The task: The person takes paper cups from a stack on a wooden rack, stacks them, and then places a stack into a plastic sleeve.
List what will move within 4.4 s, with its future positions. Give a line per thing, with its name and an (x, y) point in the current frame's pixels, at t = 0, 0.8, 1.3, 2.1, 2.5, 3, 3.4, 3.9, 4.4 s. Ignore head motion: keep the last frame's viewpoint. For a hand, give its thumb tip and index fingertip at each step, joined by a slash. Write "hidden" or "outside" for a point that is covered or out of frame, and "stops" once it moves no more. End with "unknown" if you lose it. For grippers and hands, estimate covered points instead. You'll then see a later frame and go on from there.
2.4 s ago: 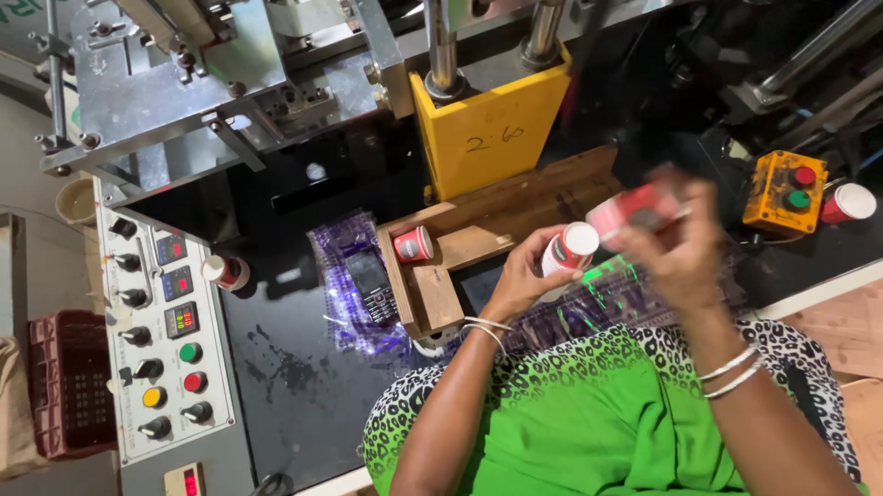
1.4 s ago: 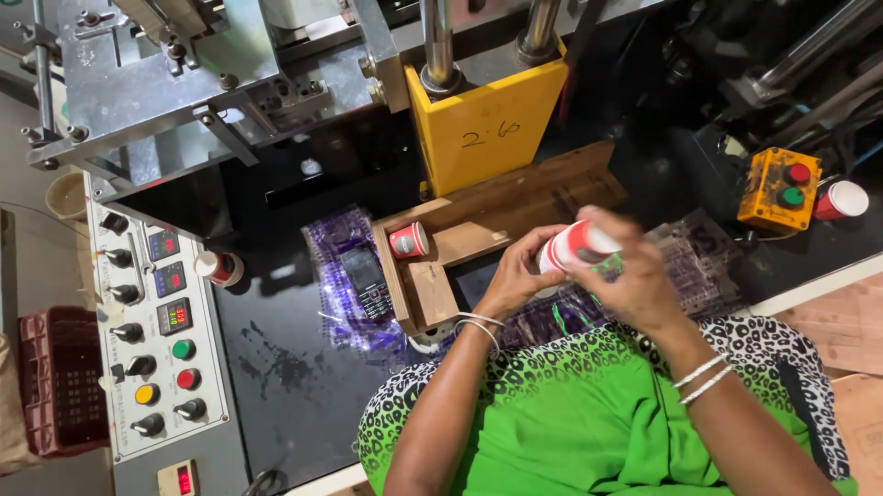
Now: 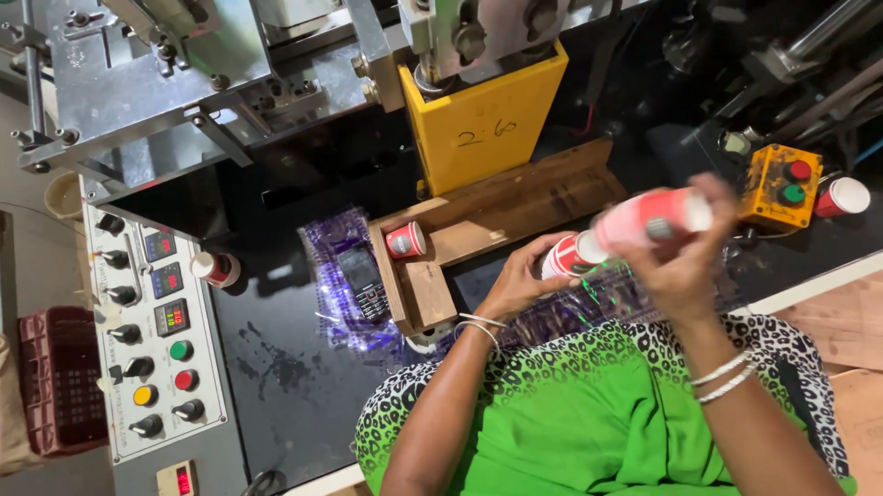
stack of red paper cups: (568, 256) (564, 253) (559, 258) (562, 257) (552, 233) (547, 248) (559, 243) (553, 240) (541, 248)
stack of red paper cups: (653, 222) (668, 218) (607, 223) (448, 225) stops
short stack of red paper cups: hidden hidden hidden hidden hidden (596, 222) (636, 208) (634, 210) (595, 225)
left hand: (577, 286)/(575, 238) (574, 279)/(569, 235) (568, 283)/(566, 235) (572, 279)/(566, 235) (568, 259)/(551, 212) (567, 274)/(557, 219) (569, 274)/(556, 222) (566, 269)/(548, 218) (565, 272)/(546, 225)
right hand: (618, 245)/(698, 189) (626, 237)/(705, 204) (572, 262)/(617, 214) (610, 213)/(606, 178) (632, 196)/(611, 171) (595, 233)/(616, 180) (631, 209)/(664, 170) (596, 231)/(646, 181) (571, 247)/(612, 197)

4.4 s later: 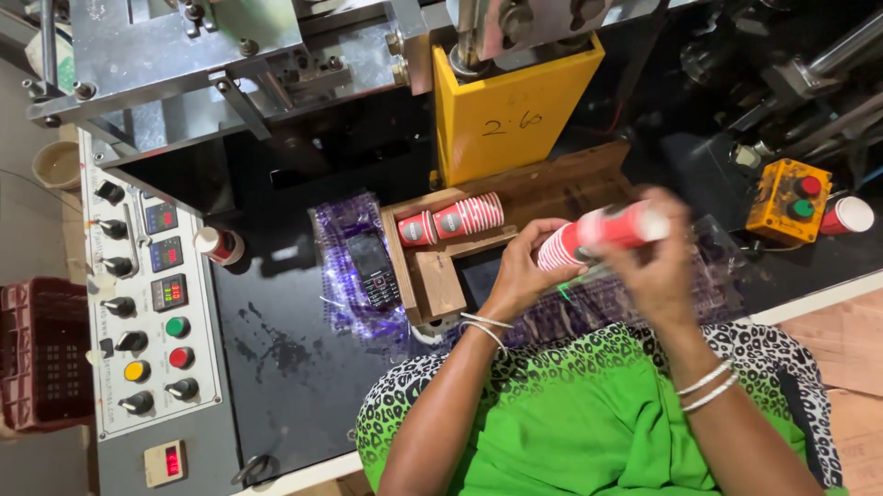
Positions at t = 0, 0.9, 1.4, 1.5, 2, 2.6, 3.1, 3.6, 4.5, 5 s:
stack of red paper cups: (563, 247) (558, 248) (563, 248) (565, 248) (568, 242) (566, 240) (438, 190) (393, 187) (536, 224) (551, 233)
short stack of red paper cups: (622, 227) (616, 226) (604, 226) (646, 218) (672, 211) (686, 206) (532, 206) (511, 212) hidden hidden
left hand: (585, 272)/(569, 225) (579, 276)/(568, 225) (578, 277)/(556, 218) (579, 276)/(556, 221) (575, 272)/(548, 223) (573, 269)/(548, 223) (448, 203)/(417, 189) (400, 198)/(371, 194) (546, 251)/(522, 213) (554, 253)/(529, 218)
right hand: (596, 247)/(641, 200) (585, 243)/(638, 189) (572, 249)/(629, 190) (614, 221)/(684, 181) (636, 220)/(716, 190) (640, 218)/(741, 183) (553, 227)/(525, 190) (518, 221)/(539, 184) (640, 206)/(657, 176) (555, 251)/(594, 193)

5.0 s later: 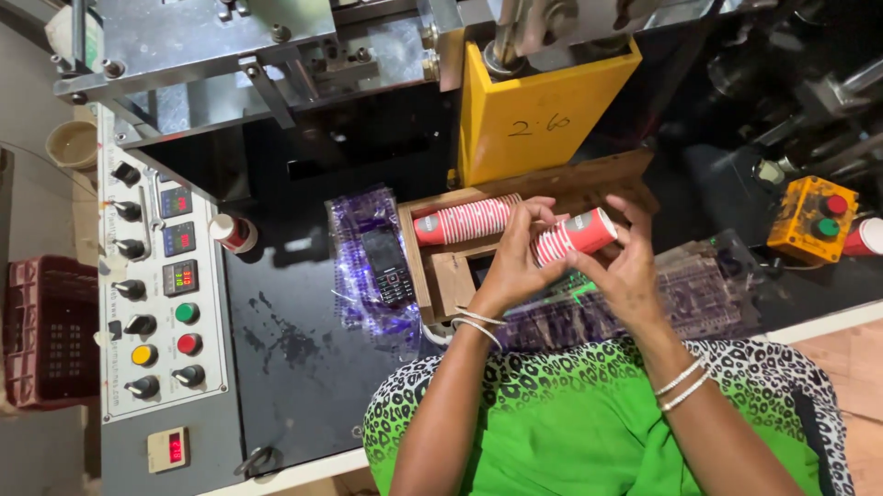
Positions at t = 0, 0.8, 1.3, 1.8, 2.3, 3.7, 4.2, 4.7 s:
stack of red paper cups: (571, 237) (583, 244) (584, 238) (576, 240) (565, 244) (565, 241) (562, 245) (536, 235)
short stack of red paper cups: hidden hidden hidden (598, 237) (625, 231) (660, 230) (615, 240) (616, 205)
left hand: (573, 257)/(549, 221) (566, 247)/(574, 249) (558, 233)/(567, 233) (552, 232)/(556, 243) (555, 232)/(568, 233) (537, 229)/(553, 232) (550, 233)/(563, 234) (510, 215)/(529, 219)
right hand: (574, 256)/(618, 199) (571, 260)/(607, 209) (576, 260)/(614, 207) (579, 249)/(625, 203) (595, 241)/(636, 212) (624, 242)/(702, 203) (576, 257)/(642, 208) (622, 228)/(611, 188)

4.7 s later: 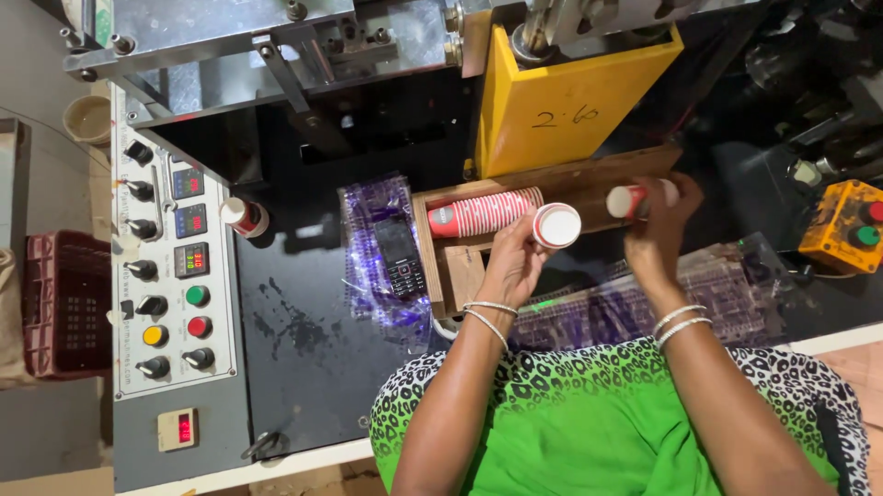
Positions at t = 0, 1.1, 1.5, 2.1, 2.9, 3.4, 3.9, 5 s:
stack of red paper cups: (555, 226) (571, 214) (564, 220) (583, 235) (562, 230) (577, 219) (540, 248) (563, 298)
red paper cup: hidden (682, 208) (698, 214) (600, 234) (615, 194) (574, 194) stops
red paper cup: hidden hidden hidden hidden hidden hidden (594, 299) (612, 267)
left hand: (529, 204)/(548, 209) (539, 206)/(556, 204) (537, 208)/(552, 210) (561, 224)/(573, 223) (538, 216)/(557, 212) (553, 220)/(553, 211) (535, 217)/(530, 208) (591, 255)/(590, 268)
right hand: (645, 222)/(638, 180) (668, 208)/(693, 184) (702, 212)/(720, 186) (613, 239)/(642, 203) (637, 185)/(631, 178) (600, 230)/(617, 200) (639, 232)/(631, 216) (618, 275)/(635, 240)

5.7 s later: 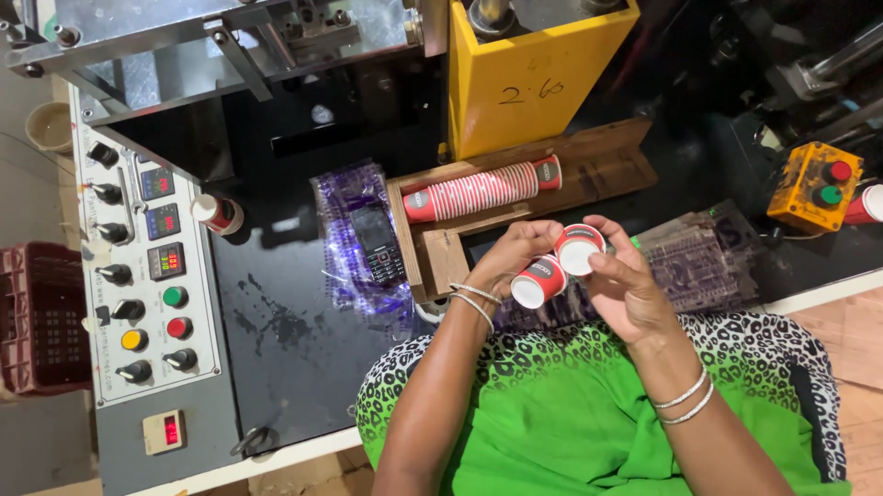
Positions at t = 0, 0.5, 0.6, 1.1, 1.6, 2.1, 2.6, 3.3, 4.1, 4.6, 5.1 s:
stack of red paper cups: (539, 280) (536, 283) (536, 284) (532, 282) (538, 282) (526, 263) (532, 212) (547, 263) (517, 230) (421, 183) (286, 221)
red paper cup: (579, 248) (576, 251) (574, 252) (597, 245) (600, 243) (549, 220) (566, 243) (596, 232) (608, 186) hidden hidden
left hand: (559, 227)/(567, 242) (562, 229)/(571, 245) (563, 232)/(578, 243) (569, 235)/(572, 234) (569, 237)/(573, 233) (527, 210)/(535, 222) (520, 203)/(510, 198) (556, 231)/(566, 237) (510, 198)/(514, 198) (406, 179)/(424, 173) (278, 213)/(267, 208)
right hand: (595, 258)/(590, 220) (590, 257)/(584, 222) (591, 259)/(589, 225) (610, 261)/(623, 229) (606, 265)/(630, 232) (583, 250)/(589, 229) (588, 236)/(571, 222) (579, 242)/(594, 207) (594, 201)/(620, 165) (536, 183)/(549, 155) (579, 251)/(591, 221)

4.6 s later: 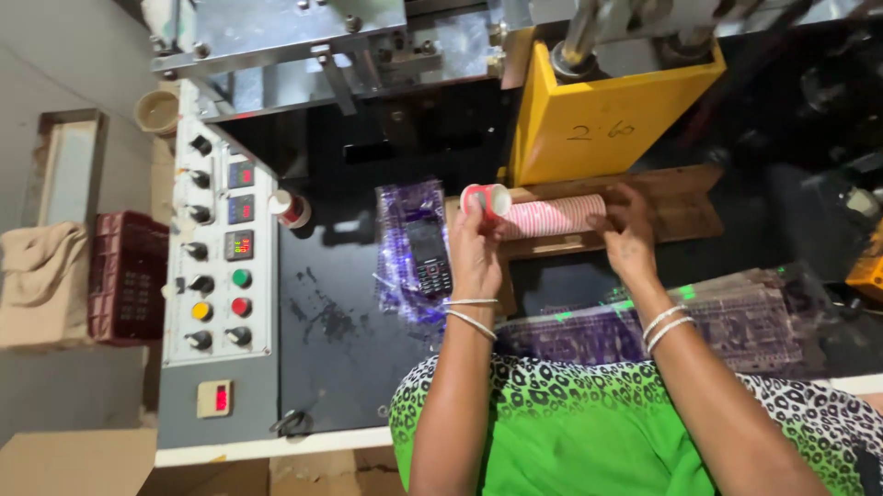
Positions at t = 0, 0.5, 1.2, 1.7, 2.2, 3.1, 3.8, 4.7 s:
stack of red paper cups: (484, 203) (357, 218) hidden hidden (279, 215) stops
long stack of red paper cups: hidden hidden hidden outside outside outside outside (668, 300)
left hand: (470, 197)/(487, 193) (348, 212)/(339, 206) (298, 199)/(291, 194) (306, 210)/(301, 209) (649, 260)/(642, 254) (626, 245)/(623, 240) (660, 248)/(672, 226) (665, 315)/(671, 263)
right hand: (595, 216)/(613, 190) (631, 290)/(648, 262) (651, 320)/(653, 301) (644, 318)/(648, 302) (835, 179)/(858, 154) outside (749, 241)/(798, 162) (651, 332)/(647, 316)

